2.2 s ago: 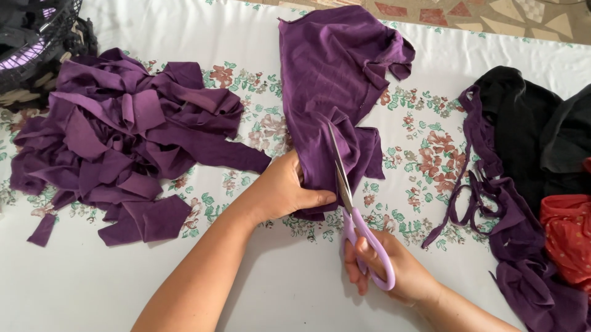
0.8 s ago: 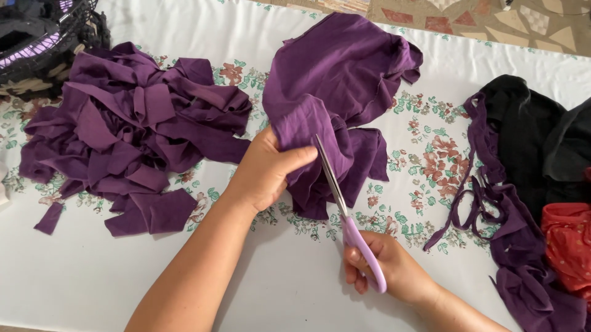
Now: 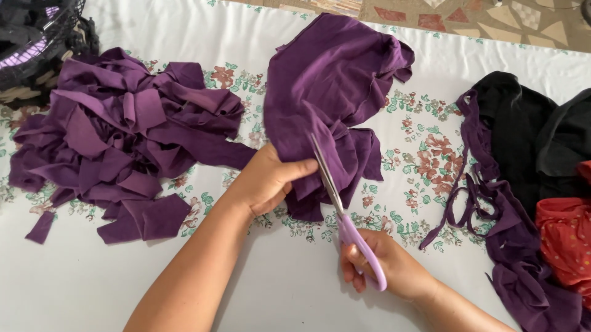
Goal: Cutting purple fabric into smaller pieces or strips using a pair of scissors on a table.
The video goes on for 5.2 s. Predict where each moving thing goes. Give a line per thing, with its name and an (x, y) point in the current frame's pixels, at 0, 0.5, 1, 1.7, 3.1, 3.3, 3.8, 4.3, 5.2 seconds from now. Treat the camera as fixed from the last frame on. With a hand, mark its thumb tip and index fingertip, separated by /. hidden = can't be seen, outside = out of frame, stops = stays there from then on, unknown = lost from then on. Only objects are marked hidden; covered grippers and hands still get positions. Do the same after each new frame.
lilac-handled scissors: (343, 216) (341, 214) (328, 230) (347, 213) (336, 221) (336, 217) (350, 210) (347, 217) (342, 222)
large purple fabric piece: (328, 111) (329, 112) (329, 117) (324, 121) (327, 129) (325, 126) (331, 125) (334, 129) (324, 138)
left hand: (311, 160)/(318, 145) (302, 138)/(316, 139) (268, 119)/(297, 123) (315, 180)/(325, 131) (261, 116)/(289, 119) (269, 122)/(294, 129) (333, 177)/(329, 138) (330, 175)/(324, 127) (301, 153)/(301, 107)
right hand: (350, 243)/(351, 266) (344, 241)/(349, 261) (336, 258)/(342, 272) (359, 246)/(340, 251) (340, 255)/(347, 268) (341, 251)/(345, 265) (367, 243)/(346, 260) (349, 247)/(352, 266) (348, 253)/(351, 269)

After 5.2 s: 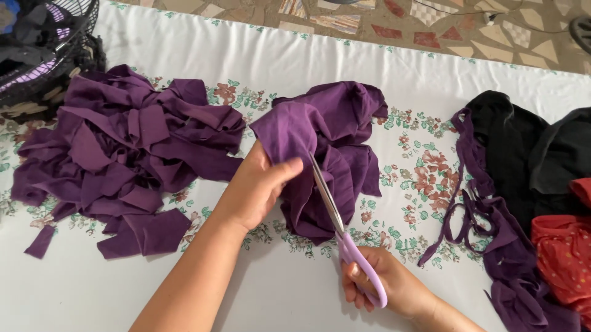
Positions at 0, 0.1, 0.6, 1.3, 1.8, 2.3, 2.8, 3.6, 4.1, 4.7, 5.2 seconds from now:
lilac-handled scissors: (342, 233) (342, 234) (342, 231) (346, 229) (339, 232) (343, 228) (345, 225) (342, 228) (345, 225) (347, 223) (355, 209)
large purple fabric piece: (325, 152) (326, 154) (327, 153) (328, 154) (329, 156) (331, 156) (330, 156) (331, 160) (336, 163) stops
left hand: (303, 167)/(302, 122) (287, 141)/(301, 124) (301, 160)/(307, 144) (321, 202)/(330, 158) (308, 167)/(316, 147) (325, 192)/(327, 157) (326, 189)/(325, 162) (311, 166)/(313, 142) (324, 183)/(325, 146) (321, 173)/(320, 138) (337, 198)/(322, 130)
right hand: (348, 265)/(351, 281) (348, 260)/(350, 278) (349, 259)/(351, 279) (365, 265)/(340, 274) (346, 261)/(347, 280) (348, 257)/(351, 276) (355, 255)/(351, 273) (351, 254)/(350, 275) (351, 251)/(352, 271) (357, 253)/(353, 271) (382, 242)/(350, 257)

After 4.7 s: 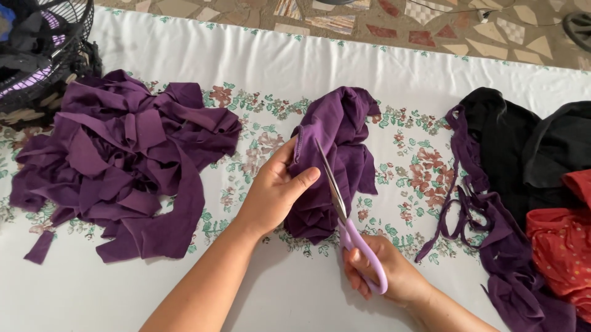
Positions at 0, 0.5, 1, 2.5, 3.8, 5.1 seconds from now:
lilac-handled scissors: (344, 221) (352, 207) (361, 204) (369, 230) (378, 223) (377, 220)
large purple fabric piece: (332, 160) (333, 163) (334, 165) (330, 174) stops
left hand: (318, 172)/(316, 137) (333, 196)/(319, 129) (340, 210)/(337, 142) (290, 154)/(307, 149) (305, 166)/(302, 119) (314, 186)/(299, 126)
right hand: (354, 250)/(350, 268) (379, 239)/(347, 255) (395, 241)/(345, 246) (383, 272)/(382, 259) (390, 261)/(386, 255) (385, 251)/(387, 249)

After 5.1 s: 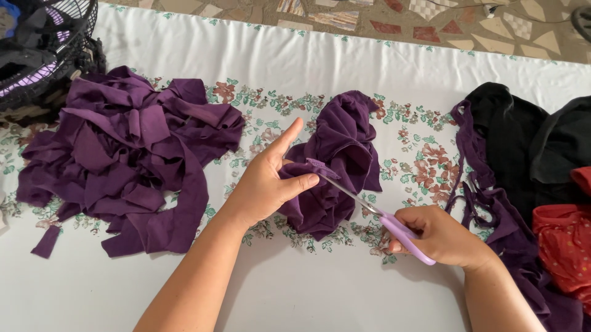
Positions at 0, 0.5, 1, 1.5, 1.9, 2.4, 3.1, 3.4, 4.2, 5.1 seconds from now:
lilac-handled scissors: (380, 214) (380, 217) (376, 216) (434, 158) (420, 137) (569, 152) (574, 148) (413, 139) (416, 141) (327, 70)
large purple fabric piece: (332, 168) (334, 165) (335, 163) (339, 165) (337, 163) (423, 197) (367, 199) (324, 161) (345, 181) (331, 160)
left hand: (316, 179)/(301, 119) (321, 187)/(314, 123) (333, 192)/(314, 119) (336, 206)/(309, 158) (293, 208)/(304, 183) (117, 120)/(111, 120) (310, 141)/(340, 148) (259, 124)/(302, 116) (340, 167)/(354, 153) (310, 151)/(316, 145)
right hand: (389, 244)/(390, 243) (390, 241)/(388, 242) (385, 244)/(387, 246) (395, 194)/(400, 192) (377, 165)/(383, 165) (518, 148)/(523, 155) (530, 150)/(535, 150) (406, 175)/(410, 169) (384, 180)/(384, 166) (317, 110)/(323, 91)

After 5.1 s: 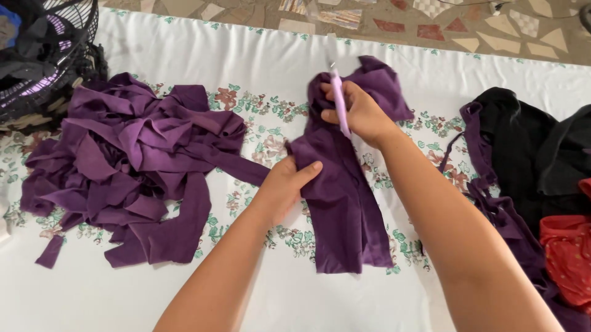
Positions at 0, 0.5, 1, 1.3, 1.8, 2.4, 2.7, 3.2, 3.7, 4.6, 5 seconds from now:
lilac-handled scissors: (335, 78) (374, 155) (416, 131) (420, 131) (431, 129) (380, 208) (408, 191) (357, 232) (349, 231) (356, 232) (358, 230)
large purple fabric piece: (340, 171) (331, 168) (340, 158) (340, 157) (342, 159) (334, 143) (334, 130) (330, 126) (323, 123) (328, 127) (327, 130)
left hand: (318, 163)/(324, 156) (297, 163)/(326, 156) (315, 165)/(337, 160) (327, 164)/(340, 157) (334, 182)/(344, 185) (314, 160)/(322, 167) (317, 155)/(324, 143) (314, 155)/(321, 139) (320, 162)/(317, 129) (328, 173)/(321, 134) (336, 183)/(329, 138)
right hand: (325, 119)/(332, 99) (352, 208)/(346, 181) (370, 175)/(384, 155) (376, 172)/(388, 149) (382, 166)/(402, 147) (394, 241)/(368, 245) (420, 217)/(389, 229) (377, 260)/(353, 278) (369, 262)/(347, 279) (366, 264)/(355, 284) (372, 262)/(355, 280)

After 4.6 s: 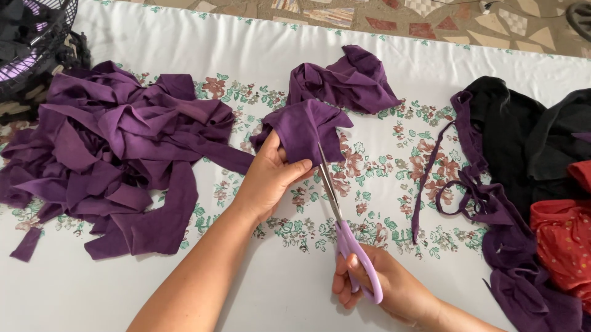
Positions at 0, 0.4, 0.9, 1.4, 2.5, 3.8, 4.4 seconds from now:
lilac-handled scissors: (340, 222) (342, 220) (352, 210) (348, 225) (345, 219) (352, 216) (355, 214)
large purple fabric piece: (309, 115) (308, 117) (315, 129) (306, 121) (306, 128) (308, 132) (314, 129)
left hand: (310, 162)/(303, 122) (319, 172)/(311, 126) (340, 196)/(336, 143) (288, 136)/(310, 145) (316, 164)/(316, 142) (329, 178)/(325, 139) (341, 199)/(342, 154)
right hand: (349, 254)/(340, 276) (355, 251)/(339, 271) (370, 238)/(346, 258) (354, 254)/(358, 276) (355, 249)/(344, 256) (365, 251)/(352, 261) (369, 247)/(354, 260)

